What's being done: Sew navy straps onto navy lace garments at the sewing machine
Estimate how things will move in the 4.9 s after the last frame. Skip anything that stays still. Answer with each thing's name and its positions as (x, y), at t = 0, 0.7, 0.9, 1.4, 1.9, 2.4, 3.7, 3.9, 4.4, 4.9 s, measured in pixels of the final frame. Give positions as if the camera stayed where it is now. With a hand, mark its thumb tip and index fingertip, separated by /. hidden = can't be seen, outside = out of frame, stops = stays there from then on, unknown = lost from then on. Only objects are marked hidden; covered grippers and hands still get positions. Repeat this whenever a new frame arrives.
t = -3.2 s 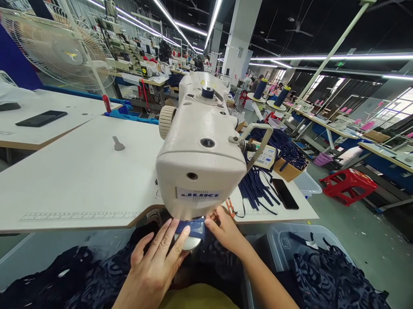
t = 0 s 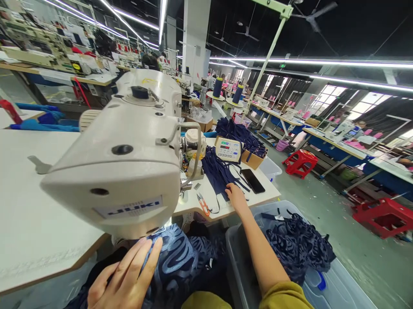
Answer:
navy lace garment: (174, 262) (170, 260) (170, 267) (163, 262) (169, 264) (178, 256) stops
navy strap: (225, 187) (196, 206) (190, 204) (188, 208) (196, 198) hidden hidden hidden hidden hidden
left hand: (133, 281)/(160, 248) (170, 278)/(161, 246) (146, 282)/(166, 259) (155, 278)/(169, 255) (158, 271)/(172, 250) (169, 260)/(170, 240) (167, 261)/(162, 241) (163, 260)/(161, 242) (164, 263)/(165, 243) (166, 258)/(166, 238)
right hand: (227, 190)/(225, 188) (182, 226)/(183, 228) (172, 222)/(175, 227) (170, 231)/(172, 237) (169, 228)/(171, 230) (166, 222)/(162, 225) (166, 221)/(160, 226) (166, 220)/(161, 224) (165, 218)/(159, 220) (165, 216)/(160, 220)

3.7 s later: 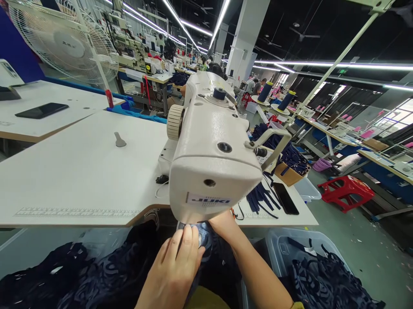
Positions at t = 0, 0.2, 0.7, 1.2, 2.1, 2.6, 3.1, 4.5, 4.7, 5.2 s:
navy lace garment: (208, 249) (208, 248) (209, 250) (210, 248) (192, 241) (194, 252) (198, 266) (197, 271) (200, 272) (186, 293)
navy strap: hidden hidden hidden hidden hidden (241, 205) (221, 234) hidden (203, 259) (210, 258)
right hand: (201, 211)/(195, 213) (200, 210)/(196, 212) (201, 208)/(196, 208) (201, 206)/(195, 208) (199, 201)/(199, 200) (280, 187)/(279, 191) (230, 234)/(224, 231) (200, 266)/(198, 279) (204, 256)/(201, 259) unknown

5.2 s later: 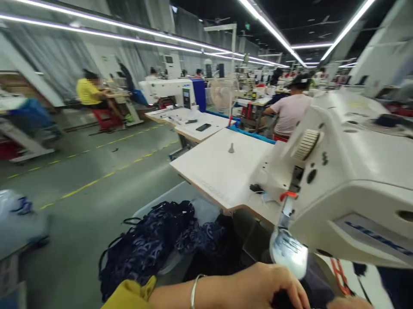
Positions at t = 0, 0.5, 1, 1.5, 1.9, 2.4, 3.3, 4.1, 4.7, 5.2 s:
navy lace garment: (287, 299) outside (298, 292) (299, 297) (287, 285) (292, 269) (301, 277) (305, 280) (290, 270) (304, 283)
navy strap: (314, 293) (328, 301) outside outside (311, 270) (307, 250) hidden hidden hidden hidden
left hand: outside outside/(309, 301) (301, 287)/(302, 283) (298, 289)/(297, 282) (298, 278)/(283, 269) (281, 272)/(300, 269) (282, 265)/(301, 257) (294, 266)/(305, 255) (272, 262)/(292, 264) (276, 264)/(297, 264)

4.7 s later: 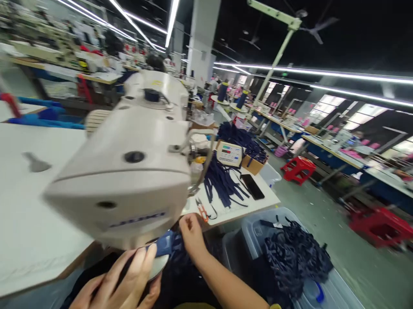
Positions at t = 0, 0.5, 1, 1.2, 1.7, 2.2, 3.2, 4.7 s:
navy lace garment: (171, 262) (178, 265) (219, 276) (189, 273) (178, 295) (172, 288) (164, 276) (166, 271)
left hand: (147, 284)/(164, 263) (151, 280)/(167, 258) outside (167, 305)/(169, 271) (166, 289)/(166, 293) (168, 291)/(172, 277) (140, 282)/(162, 253) (140, 275)/(156, 248)

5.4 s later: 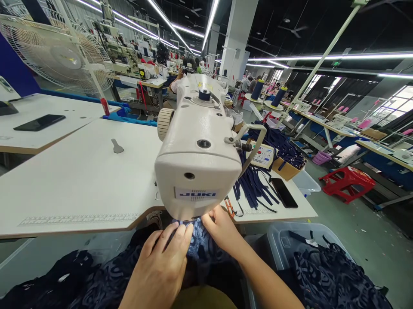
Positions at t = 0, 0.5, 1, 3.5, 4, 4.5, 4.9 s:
navy lace garment: (201, 247) (200, 246) (200, 247) hidden (201, 252) (189, 254) (196, 254)
navy strap: hidden hidden hidden (258, 194) (230, 202) stops
right hand: (204, 214)/(204, 215) (205, 213)/(203, 212) (205, 211)/(202, 211) (263, 205)/(265, 208) (206, 214)/(208, 211) (202, 218)/(206, 217) (202, 218)/(205, 218)

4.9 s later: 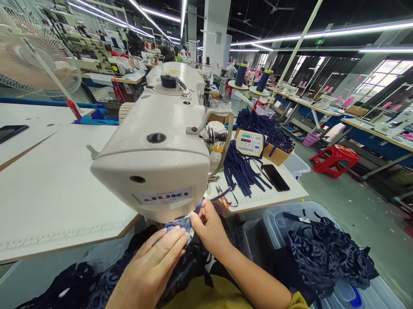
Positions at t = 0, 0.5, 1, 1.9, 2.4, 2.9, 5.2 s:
navy lace garment: (187, 253) (186, 252) (193, 244) (195, 244) (195, 246) (196, 245) (195, 273)
left hand: (178, 255)/(189, 238) (178, 256)/(189, 236) (184, 244)/(190, 228) (183, 243)/(189, 225) (181, 244)/(185, 226) (184, 244)/(189, 227) (199, 291)/(204, 286)
right hand: (192, 216)/(195, 215) (192, 216)/(197, 216) (186, 204)/(183, 205) (184, 204)/(180, 202) (188, 202)/(182, 203) (186, 204)/(182, 206) (202, 270)/(200, 271)

